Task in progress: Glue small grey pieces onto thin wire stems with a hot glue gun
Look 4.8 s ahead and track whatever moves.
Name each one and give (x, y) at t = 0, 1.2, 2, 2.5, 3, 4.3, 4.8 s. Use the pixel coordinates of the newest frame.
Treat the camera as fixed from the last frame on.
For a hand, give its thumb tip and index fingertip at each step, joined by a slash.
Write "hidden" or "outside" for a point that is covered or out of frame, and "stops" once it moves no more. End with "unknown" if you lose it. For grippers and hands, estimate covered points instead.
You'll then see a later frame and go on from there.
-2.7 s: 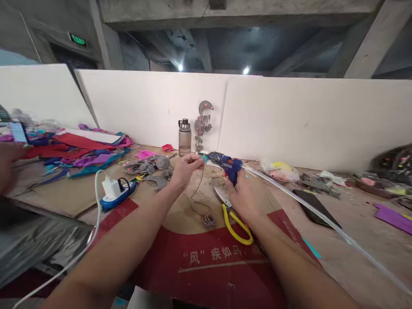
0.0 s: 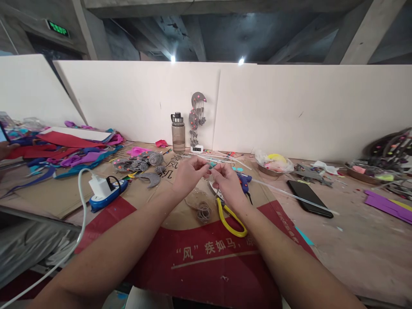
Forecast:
small teal and grey piece on a thin strand: (212, 165) (211, 168) (213, 172) (213, 173) stops
left hand: (212, 166)/(209, 167) (210, 168)/(209, 169) (210, 173)/(210, 174) (210, 174)/(210, 174) (210, 175)/(210, 175) (215, 176)/(213, 177) (211, 176)/(211, 176)

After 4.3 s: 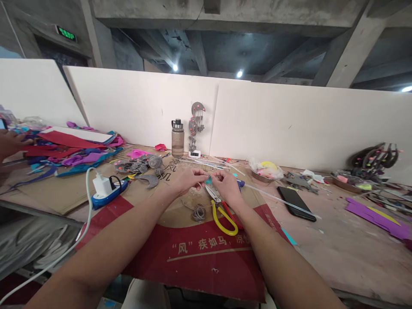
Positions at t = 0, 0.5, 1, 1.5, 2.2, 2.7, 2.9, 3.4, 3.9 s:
left hand: (210, 179)/(209, 180) (206, 179)/(207, 179) (207, 178)/(209, 177) (209, 176)/(210, 176) (207, 177)/(209, 176) (207, 181)/(210, 171) (198, 170)/(199, 172) (189, 166)/(191, 170) (188, 166)/(187, 173)

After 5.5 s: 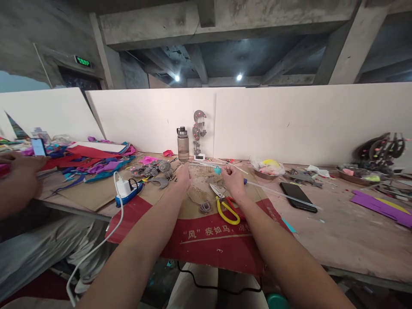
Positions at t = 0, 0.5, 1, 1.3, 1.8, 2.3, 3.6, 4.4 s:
small teal and grey piece on a thin strand: (218, 171) (214, 172) (216, 173) (215, 175) (214, 174) (216, 173) (213, 171) (198, 159)
left hand: (191, 162)/(187, 170) (210, 165)/(214, 172) (215, 172)/(214, 174) (215, 173)/(215, 174) (214, 171)/(212, 175) (216, 175)/(217, 174) (211, 170)/(212, 171) (196, 158)/(196, 159)
right hand: (223, 169)/(221, 172) (218, 170)/(218, 173) (218, 171)/(218, 173) (217, 173)/(216, 174) (218, 171)/(217, 171) (219, 173)/(219, 174) (218, 172)/(217, 174) (212, 174)/(212, 177)

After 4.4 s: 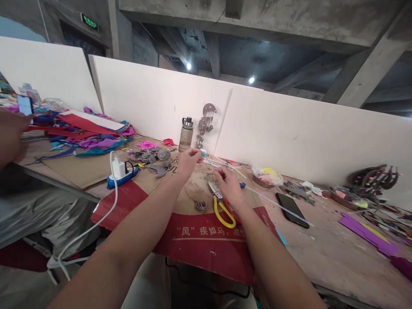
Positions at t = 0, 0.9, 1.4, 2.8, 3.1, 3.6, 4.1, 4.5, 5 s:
blue hot glue gun: (241, 185) hidden hidden (220, 162) stops

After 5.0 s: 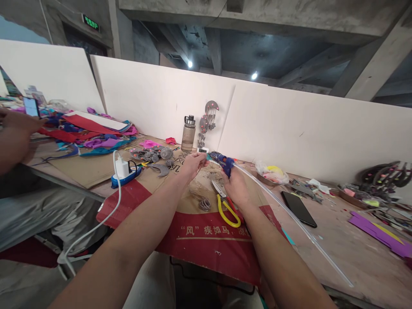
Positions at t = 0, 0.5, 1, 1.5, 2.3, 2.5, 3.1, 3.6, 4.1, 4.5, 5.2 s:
blue hot glue gun: (223, 161) (223, 162) (223, 162) (234, 174) hidden hidden hidden hidden hidden hidden hidden
small teal and grey piece on a thin strand: (209, 156) (207, 156) (207, 155) (211, 156) (223, 164) (224, 164) (224, 164) (225, 165) (225, 166) stops
left hand: (210, 154)/(207, 157) (209, 154)/(206, 157) (208, 153)/(204, 156) (209, 156)/(208, 157) (221, 165)/(223, 162) (223, 166)/(224, 164) (225, 164)/(225, 166) (227, 164)/(225, 166) (225, 164)/(224, 167) stops
right hand: (223, 171)/(225, 165) (223, 171)/(225, 166) (223, 171)/(224, 165) (230, 176)/(233, 180) (223, 166)/(227, 167) (225, 165)/(226, 168) (227, 166)/(227, 169) (227, 165)/(229, 170) (228, 165)/(231, 163) (228, 167)/(227, 169) (225, 168)/(225, 170)

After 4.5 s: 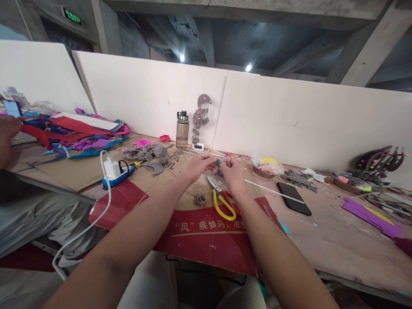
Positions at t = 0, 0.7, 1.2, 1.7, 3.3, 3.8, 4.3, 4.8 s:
small teal and grey piece on a thin strand: (218, 162) (218, 163) (216, 163) (218, 163) (190, 141) (199, 146) (200, 148) (201, 149)
left hand: (219, 160)/(219, 162) (217, 158)/(217, 163) (217, 160)/(216, 163) (219, 160)/(219, 165) (188, 140)/(188, 141) (198, 145)/(198, 146) (200, 146)/(198, 148) (201, 147)/(200, 149)

